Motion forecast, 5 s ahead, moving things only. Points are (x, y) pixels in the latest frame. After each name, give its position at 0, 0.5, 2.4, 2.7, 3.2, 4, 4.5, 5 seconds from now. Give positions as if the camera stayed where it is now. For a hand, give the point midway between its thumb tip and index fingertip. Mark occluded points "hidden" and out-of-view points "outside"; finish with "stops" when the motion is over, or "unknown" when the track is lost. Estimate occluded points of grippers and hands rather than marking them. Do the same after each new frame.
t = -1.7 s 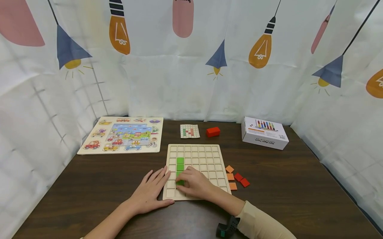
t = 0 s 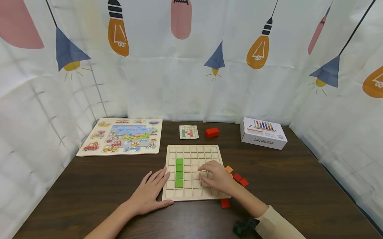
red square tile: (238, 177) hidden (238, 176) (238, 175) (230, 170) (212, 168) (201, 167) (191, 167)
right hand: (193, 176) (216, 174) (232, 180) (231, 178) (224, 175) (206, 172) (195, 171) (185, 171)

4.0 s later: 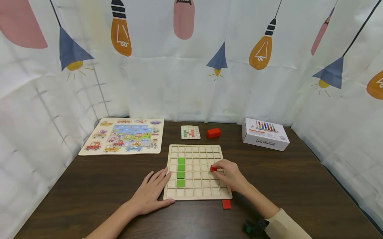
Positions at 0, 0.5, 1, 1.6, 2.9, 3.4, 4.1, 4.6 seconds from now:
red square tile: (214, 169) (203, 167) (193, 167) (188, 167) stops
right hand: (207, 172) (196, 171) (186, 171) (182, 172) (182, 173) (191, 176) (216, 181) (222, 196)

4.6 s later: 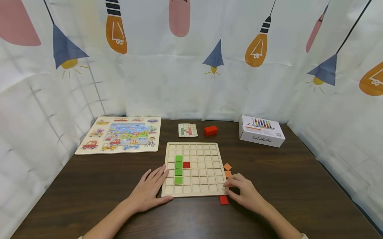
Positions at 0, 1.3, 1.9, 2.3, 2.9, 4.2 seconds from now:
red square tile: (224, 200) (224, 204) (222, 204) (220, 199) (210, 180) (195, 172)
right hand: (219, 192) (216, 210) (216, 210) (215, 206) (204, 187) (189, 177)

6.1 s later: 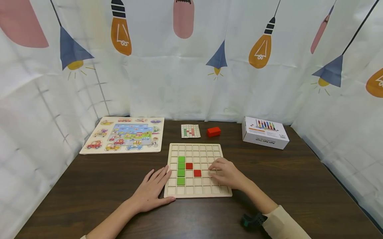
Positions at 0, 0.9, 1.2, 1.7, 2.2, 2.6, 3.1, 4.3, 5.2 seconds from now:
red square tile: (246, 181) (246, 181) (246, 181) (245, 182) (244, 181) (245, 180) (244, 180) (223, 178) (207, 179)
right hand: (204, 175) (232, 179) (236, 183) (237, 186) (237, 185) (236, 184) (236, 184) (214, 184) (198, 185)

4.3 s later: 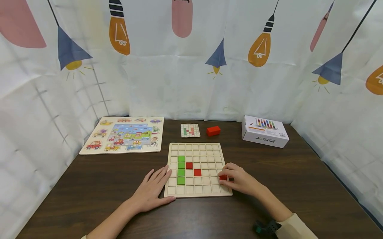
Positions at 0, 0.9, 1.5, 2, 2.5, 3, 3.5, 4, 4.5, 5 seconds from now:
red square tile: (223, 177) (207, 178) stops
right hand: (214, 183) (198, 184) (197, 185) (197, 185) (198, 184) (203, 184) (215, 177) (224, 171) stops

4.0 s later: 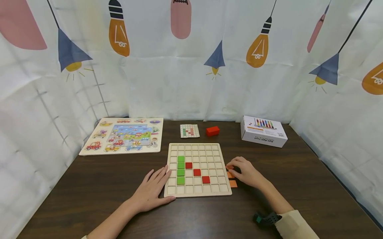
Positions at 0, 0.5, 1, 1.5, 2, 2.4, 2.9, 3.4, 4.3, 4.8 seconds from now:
orange square tile: (230, 167) (229, 167) (230, 166) (229, 164) (226, 164) (219, 164) (211, 167) (206, 170) stops
right hand: (223, 171) (223, 170) (224, 170) (224, 169) (220, 168) (213, 169) (204, 173) (200, 176) stops

